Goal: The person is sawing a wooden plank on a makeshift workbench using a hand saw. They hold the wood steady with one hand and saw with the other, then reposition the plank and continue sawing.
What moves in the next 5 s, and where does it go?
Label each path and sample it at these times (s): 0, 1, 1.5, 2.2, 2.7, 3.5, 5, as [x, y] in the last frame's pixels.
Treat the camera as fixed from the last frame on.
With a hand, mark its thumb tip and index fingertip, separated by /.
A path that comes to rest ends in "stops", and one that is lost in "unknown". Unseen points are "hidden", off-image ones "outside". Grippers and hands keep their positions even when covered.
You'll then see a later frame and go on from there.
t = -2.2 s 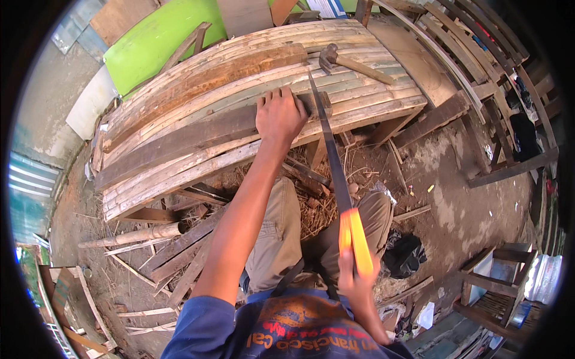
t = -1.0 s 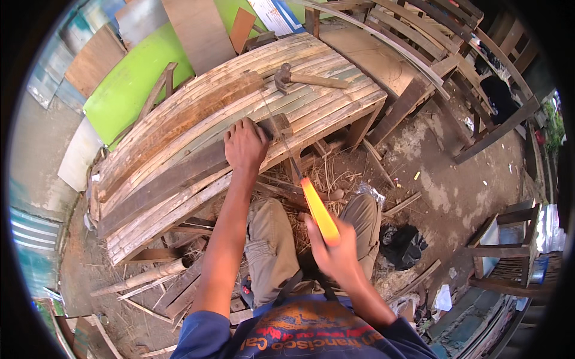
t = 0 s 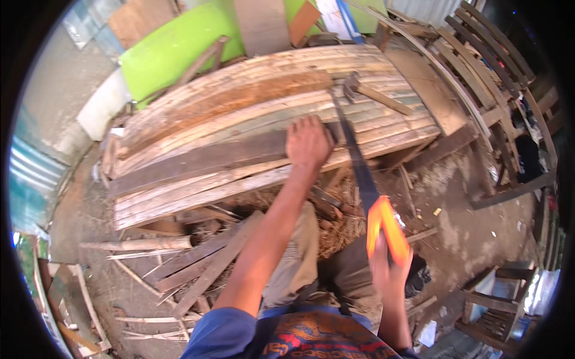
hand saw with yellow-orange handle: [366, 184] [407, 202] [398, 183] [361, 173] [362, 178] [357, 190] [355, 197]
dark gray-brown wooden plank: [225, 156] [222, 147] [224, 147] [222, 132] [219, 136] [221, 153] [233, 143]
left hand: [323, 128]/[314, 124] [310, 101]/[295, 114] [315, 98]/[301, 112] [323, 91]/[310, 99] [326, 92]/[311, 108] [309, 114]/[299, 117] [314, 112]/[302, 125]
right hand: [379, 233]/[373, 232] [404, 258]/[394, 252] [393, 241]/[391, 250] [357, 236]/[355, 240] [355, 247]/[353, 246] [347, 262]/[348, 261] [352, 258]/[355, 263]

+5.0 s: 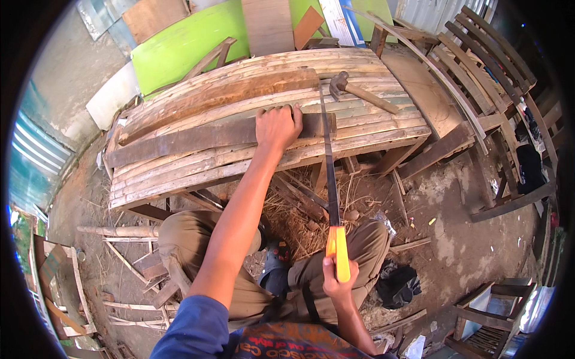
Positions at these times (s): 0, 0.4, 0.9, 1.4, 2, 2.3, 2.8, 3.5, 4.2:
hand saw with yellow-orange handle: [332, 193] [330, 170] [331, 158] [325, 197] [337, 197] [350, 182] [341, 181] [339, 180] [330, 192]
right hand: [325, 255]/[328, 261] [320, 233]/[324, 245] [320, 217]/[324, 229] [308, 265]/[312, 274] [332, 269]/[335, 270] [342, 259]/[343, 252] [338, 246]/[342, 245] [334, 243]/[336, 243] [323, 249]/[327, 248]

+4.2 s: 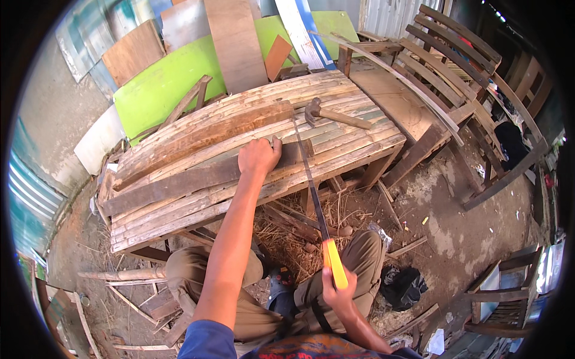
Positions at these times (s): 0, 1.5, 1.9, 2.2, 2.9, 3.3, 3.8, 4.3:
hand saw with yellow-orange handle: [320, 213] [322, 219] [322, 207] [312, 153] [320, 221] [316, 208] [317, 214] [321, 225]
right hand: [323, 265]/[326, 264] [329, 271]/[329, 273] [328, 261]/[326, 262] [321, 207]/[320, 215] [326, 271]/[327, 266] [323, 262]/[324, 259] [325, 264]/[325, 262] [327, 273]/[328, 275]

